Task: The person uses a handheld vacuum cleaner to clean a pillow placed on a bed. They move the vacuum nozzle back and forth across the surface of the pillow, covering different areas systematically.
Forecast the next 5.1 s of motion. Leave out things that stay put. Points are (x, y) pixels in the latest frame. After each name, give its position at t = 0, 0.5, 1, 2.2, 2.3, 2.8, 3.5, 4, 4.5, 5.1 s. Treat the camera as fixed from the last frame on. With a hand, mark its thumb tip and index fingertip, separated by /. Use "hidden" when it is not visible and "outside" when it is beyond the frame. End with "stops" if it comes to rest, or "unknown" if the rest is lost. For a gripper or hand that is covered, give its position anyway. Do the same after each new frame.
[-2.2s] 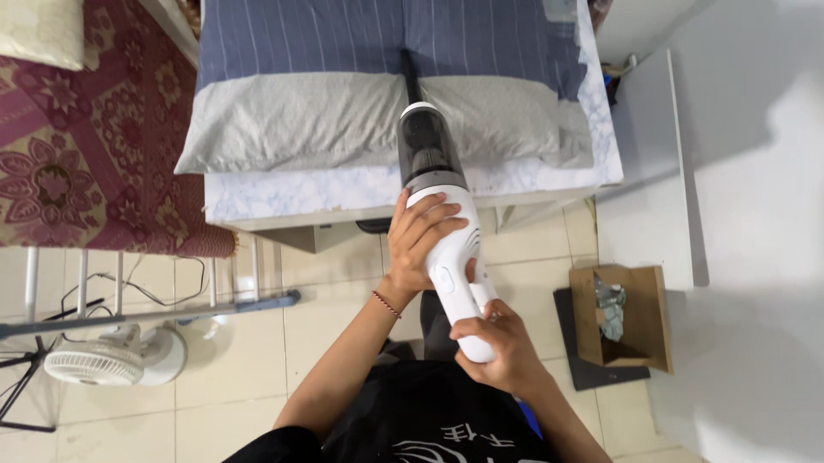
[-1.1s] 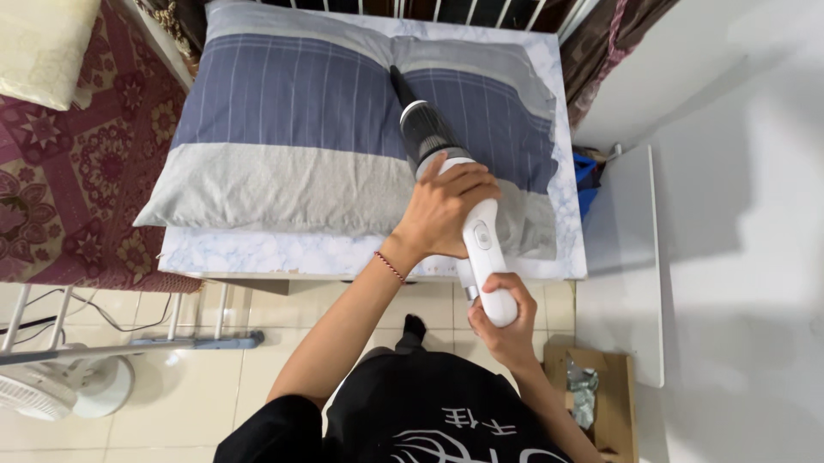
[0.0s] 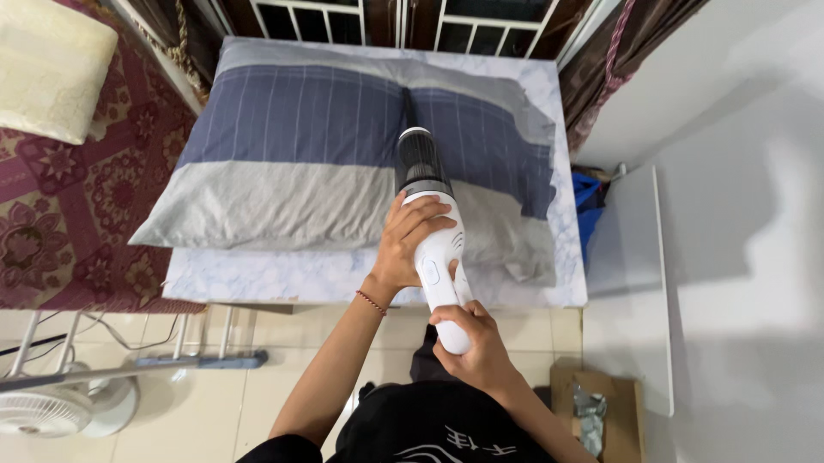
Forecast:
white handheld vacuum cleaner: (431, 221) (490, 196) (493, 320) (503, 206) (505, 206) (526, 323) (513, 287) (506, 204) (526, 307) (497, 329)
left hand: (455, 260)/(450, 227) (523, 234)/(526, 191) (530, 369)/(531, 322) (535, 244)/(535, 209) (535, 247)/(535, 212) (563, 378)/(568, 333) (538, 338)/(546, 294) (527, 248)/(532, 209) (552, 357)/(561, 311) (524, 382)/(530, 345)
right hand: (440, 342)/(434, 320) (517, 304)/(523, 287) (513, 447)/(522, 430) (524, 314)/(524, 294) (526, 316)/(527, 297) (541, 455)/(549, 434) (520, 413)/(527, 392) (507, 312)/(513, 292) (525, 442)/(535, 413) outside/(499, 444)

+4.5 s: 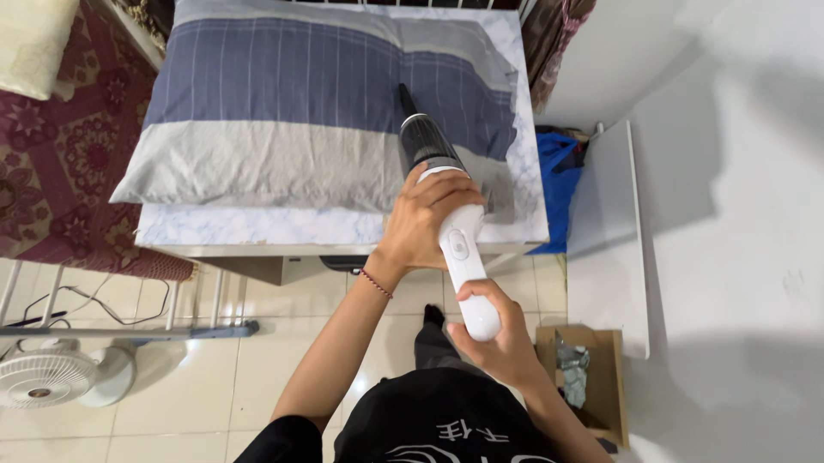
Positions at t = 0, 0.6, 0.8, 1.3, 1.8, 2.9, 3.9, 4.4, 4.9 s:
white handheld vacuum cleaner: (451, 206) (428, 231) (430, 192) (454, 119) (455, 166) (483, 160) (510, 228) (494, 217) (524, 143)
left hand: (474, 249)/(478, 203) (451, 275)/(454, 237) (450, 232)/(452, 197) (473, 158)/(477, 120) (477, 207)/(482, 166) (506, 195)/(508, 162) (536, 274)/(543, 231) (515, 260)/(521, 232) (545, 184)/(554, 153)
right hand: (453, 327)/(461, 301) (425, 355)/(432, 332) (425, 307)/(430, 286) (454, 224)/(459, 204) (456, 278)/(464, 258) (485, 266)/(489, 248) (507, 343)/(518, 326) (491, 336)/(496, 317) (528, 249)/(537, 230)

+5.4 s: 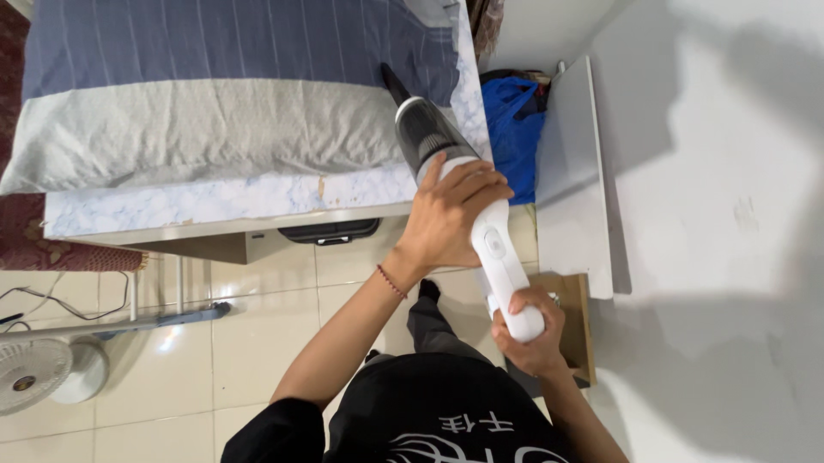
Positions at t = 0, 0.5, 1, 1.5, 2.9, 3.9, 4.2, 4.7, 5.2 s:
white handheld vacuum cleaner: (463, 197) (460, 343) (480, 284) (524, 303) (311, 290) (388, 311) (318, 332) (366, 300) (279, 320)
left hand: (500, 244)/(506, 197) (496, 398)/(498, 356) (502, 329)/(517, 287) (564, 348)/(566, 295) (347, 345)/(341, 307) (436, 356)/(429, 321) (371, 371)/(355, 339) (398, 363)/(403, 315) (305, 376)/(297, 343)
right hand: (496, 326)/(513, 311) outside (503, 392)/(516, 382) (568, 428)/(584, 417) (345, 446)/(350, 452) (451, 450)/(459, 456) (399, 460)/outside (390, 440)/(394, 441) outside

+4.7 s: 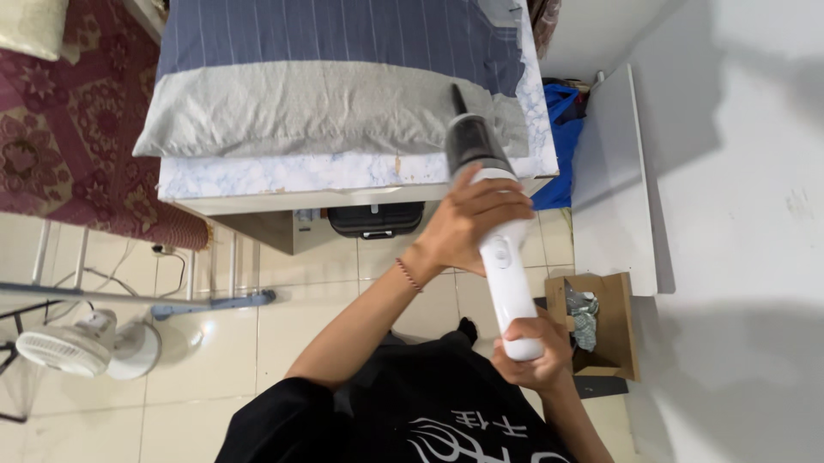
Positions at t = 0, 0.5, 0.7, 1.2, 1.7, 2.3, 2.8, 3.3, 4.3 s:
white handheld vacuum cleaner: (491, 212) (424, 220) (425, 220) (537, 232) (504, 247) (495, 245) (521, 263) (401, 215) (430, 179)
left hand: (519, 263)/(530, 216) (448, 263)/(450, 228) (451, 259)/(454, 227) (565, 273)/(574, 233) (546, 277)/(540, 248) (537, 282)/(533, 247) (549, 307)/(560, 267) (431, 254)/(432, 217) (455, 218)/(462, 177)
right hand: (502, 339)/(511, 333) (425, 363)/(432, 361) (436, 357)/(440, 357) (557, 352)/(566, 352) (546, 375)/(556, 374) (538, 382)/(546, 381) (538, 394)/(553, 391) (427, 340)/(429, 341) (450, 288)/(457, 258)

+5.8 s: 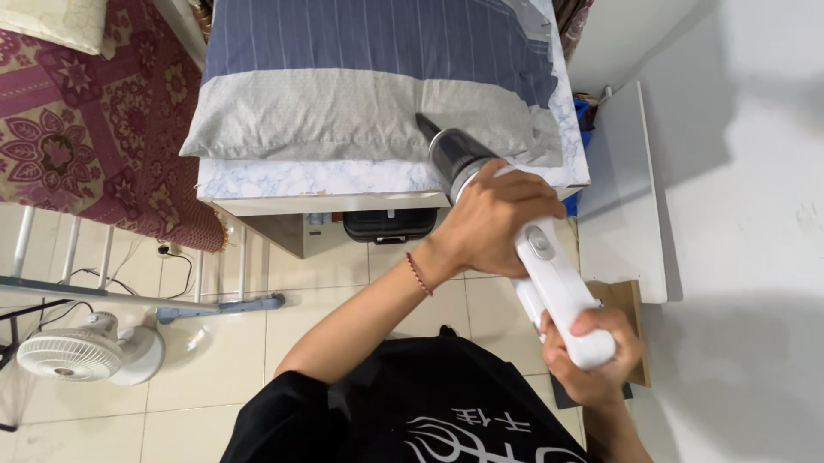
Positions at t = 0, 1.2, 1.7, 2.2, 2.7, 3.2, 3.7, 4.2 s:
white handheld vacuum cleaner: (509, 225) (547, 236) (480, 213) (436, 182) (443, 227) (444, 210) (428, 203) (362, 194)
left hand: (536, 259)/(557, 217) (579, 278)/(603, 243) (511, 252)/(522, 212) (463, 222)/(473, 180) (472, 267)/(484, 221) (475, 248)/(479, 210) (475, 242)/(470, 205) (399, 239)/(399, 192)
right hand: (551, 343)/(576, 327) (611, 365)/(644, 361) (524, 322)/(547, 309) (471, 293)/(490, 286) (487, 357)/(510, 354) (488, 323)/(500, 318) (486, 330)/(499, 329) (414, 316)/(414, 327)

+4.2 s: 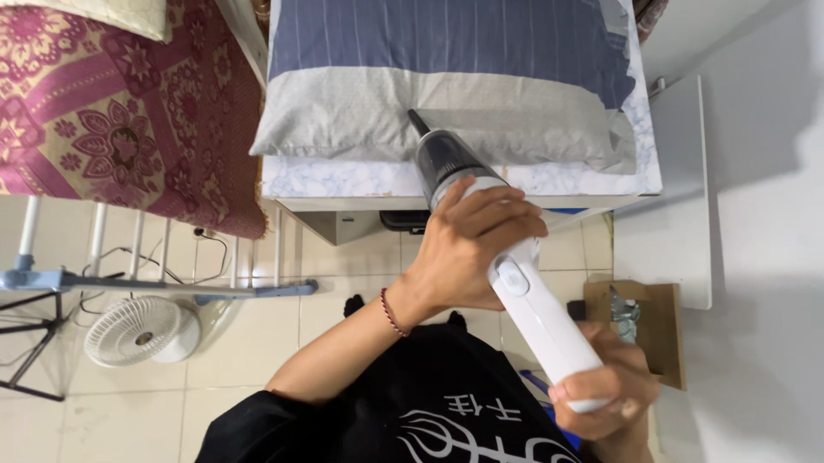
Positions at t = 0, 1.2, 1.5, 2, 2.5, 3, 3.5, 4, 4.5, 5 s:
white handheld vacuum cleaner: (489, 231) (512, 229) (517, 249) (470, 246) (452, 320) (432, 278) (441, 234) (462, 292) (431, 259) (447, 276)
left hand: (532, 283)/(539, 234) (551, 269)/(559, 229) (557, 300)/(569, 264) (504, 291)/(518, 252) (477, 377)/(497, 340) (468, 333)/(477, 297) (481, 298)/(486, 260) (497, 356)/(503, 320) (471, 315)/(479, 277) (491, 330)/(497, 296)
right hand: (550, 367)/(560, 384) (553, 348)/(575, 356) (567, 384)/(578, 389) (505, 365)/(510, 374) outside (466, 417)/(472, 419) (464, 372)/(477, 373) (526, 434)/(525, 413) (480, 400)/(486, 399) (500, 408)/(513, 394)

